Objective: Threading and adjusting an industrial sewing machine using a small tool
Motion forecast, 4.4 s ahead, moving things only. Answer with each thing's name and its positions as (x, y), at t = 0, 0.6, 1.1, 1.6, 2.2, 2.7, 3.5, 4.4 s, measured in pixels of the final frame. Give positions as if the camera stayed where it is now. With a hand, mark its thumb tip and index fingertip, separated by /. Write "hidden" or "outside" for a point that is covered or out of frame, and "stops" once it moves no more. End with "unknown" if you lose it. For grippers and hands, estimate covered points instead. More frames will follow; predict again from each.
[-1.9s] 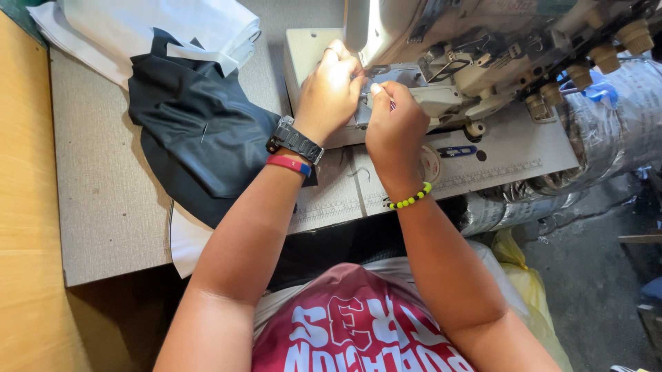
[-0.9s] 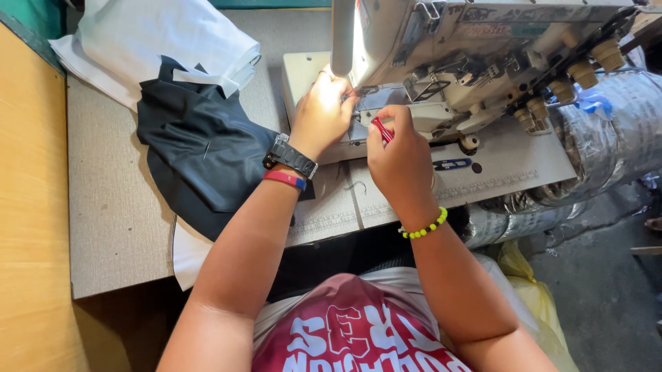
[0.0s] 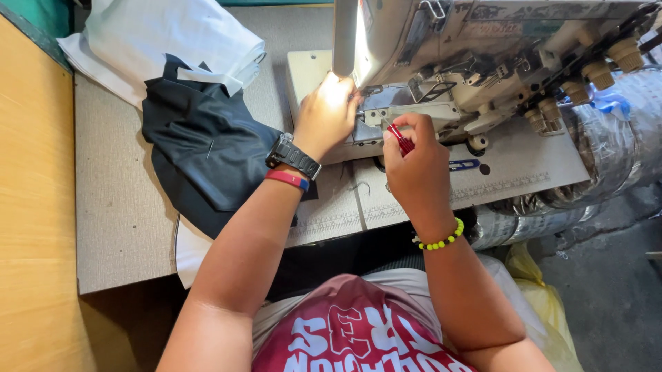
small red-handled screwdriver: (399, 137) (394, 137) (386, 127) stops
right hand: (390, 136)/(397, 126) (388, 135)/(393, 125) (380, 125)/(384, 116) (379, 123)/(382, 115) (375, 120)/(378, 109) (375, 120)/(378, 116) (376, 115)/(377, 116) (373, 115)/(379, 118)

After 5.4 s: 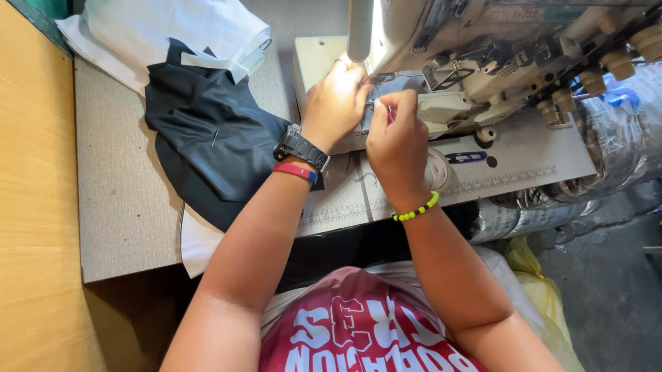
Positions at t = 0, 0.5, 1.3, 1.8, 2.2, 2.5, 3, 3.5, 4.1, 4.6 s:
small red-handled screwdriver: (390, 114) (386, 103) (388, 107) (390, 110) (392, 113) (385, 103) (386, 105) (387, 104) (389, 111) (398, 137)
right hand: (383, 105)/(387, 103) (385, 108)/(389, 97) (382, 101)/(385, 93) (383, 108)/(389, 92) (384, 107)/(387, 95) (385, 107)/(382, 100) (384, 104)/(381, 100) (384, 103)/(382, 103) (383, 106)/(382, 99) (389, 132)/(394, 119)

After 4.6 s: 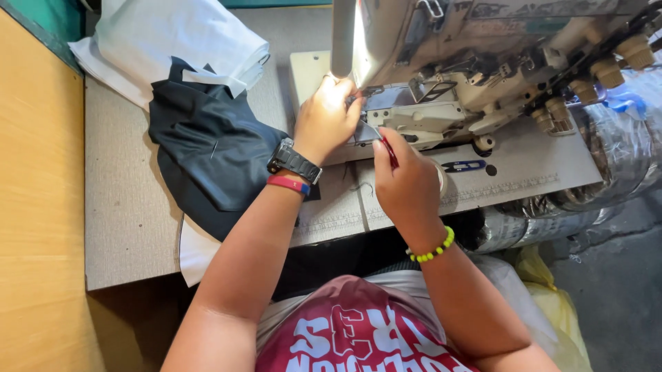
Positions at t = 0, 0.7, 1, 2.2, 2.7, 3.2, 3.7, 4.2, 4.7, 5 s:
small red-handled screwdriver: (388, 149) (425, 192) (438, 199) (428, 216) (433, 227) (447, 192) (401, 118) (392, 95) (391, 97) (396, 121)
left hand: (360, 100)/(353, 98) (359, 99)/(350, 99) (339, 99)/(337, 88) (273, 114)/(276, 100) (348, 90)/(348, 87) (354, 93)/(349, 90) stops
right hand: (378, 144)/(384, 131) (416, 185)/(415, 174) (431, 193)/(429, 181) (419, 214)/(417, 201) (424, 226)/(421, 213) (444, 199)/(442, 186) (381, 115)/(392, 122) (365, 102)/(388, 112) (364, 105)/(372, 105) (374, 127)/(373, 129)

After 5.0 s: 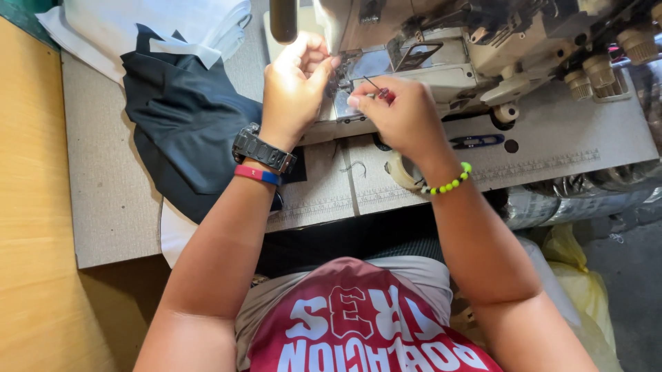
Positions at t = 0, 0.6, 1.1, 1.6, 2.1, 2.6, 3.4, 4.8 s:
small red-handled screwdriver: (382, 93) (418, 132) (379, 57) (378, 58) (377, 63) (375, 62) (372, 65) (371, 80)
right hand: (355, 101)/(355, 103) (388, 131)/(392, 130) (356, 60)/(365, 77) (352, 61)/(360, 77) (352, 66)/(360, 74) (348, 63)/(345, 61) (345, 69)/(351, 79) (350, 79)/(353, 74)

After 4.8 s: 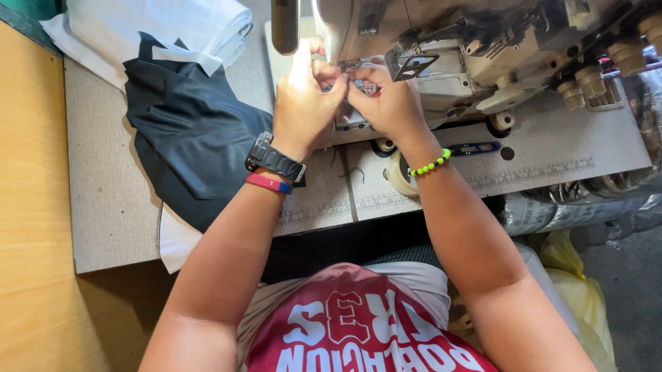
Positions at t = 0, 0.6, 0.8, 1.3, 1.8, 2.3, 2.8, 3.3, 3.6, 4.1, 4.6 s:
small red-handled screwdriver: (370, 88) (381, 75) (380, 75) (381, 76) (382, 76) (380, 77) (382, 75) (381, 76) (381, 74) (379, 75) (374, 73)
left hand: (341, 78)/(327, 56) (338, 74)/(328, 55) (339, 75)/(327, 55) (341, 78)/(328, 54) (342, 78)/(327, 54) (338, 70)/(328, 53) (339, 70)/(327, 65) (340, 73)/(329, 76) (335, 70)/(325, 72) (325, 77)/(313, 53) (320, 80)/(312, 53)
right hand: (350, 87)/(352, 82) (368, 75)/(369, 78) (367, 75)/(379, 84) (367, 75)/(359, 71) (366, 77)/(358, 74) (366, 76)/(357, 74) (367, 73)/(357, 68) (366, 74)/(358, 69) (366, 75)/(358, 70) (365, 75)/(359, 74) (351, 78)/(356, 79)

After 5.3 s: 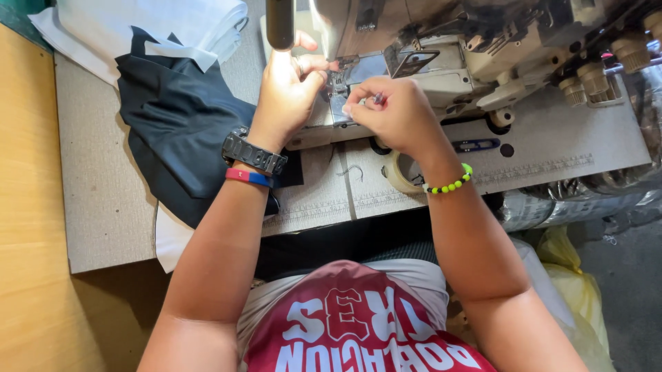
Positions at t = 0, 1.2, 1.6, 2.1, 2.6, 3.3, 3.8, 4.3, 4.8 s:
small red-handled screwdriver: (379, 99) (372, 71) (369, 77) (376, 74) (375, 74) stops
left hand: (317, 76)/(312, 50) (331, 74)/(327, 56) (345, 79)/(335, 56) (331, 78)/(327, 52) stops
right hand: (350, 109)/(350, 116) (341, 79)/(355, 79) (345, 79)/(350, 76) (343, 75)/(345, 70) (351, 73)/(352, 74) (348, 75)/(354, 73) (348, 76)/(353, 74) (346, 75)/(353, 76) (348, 73)/(351, 68)

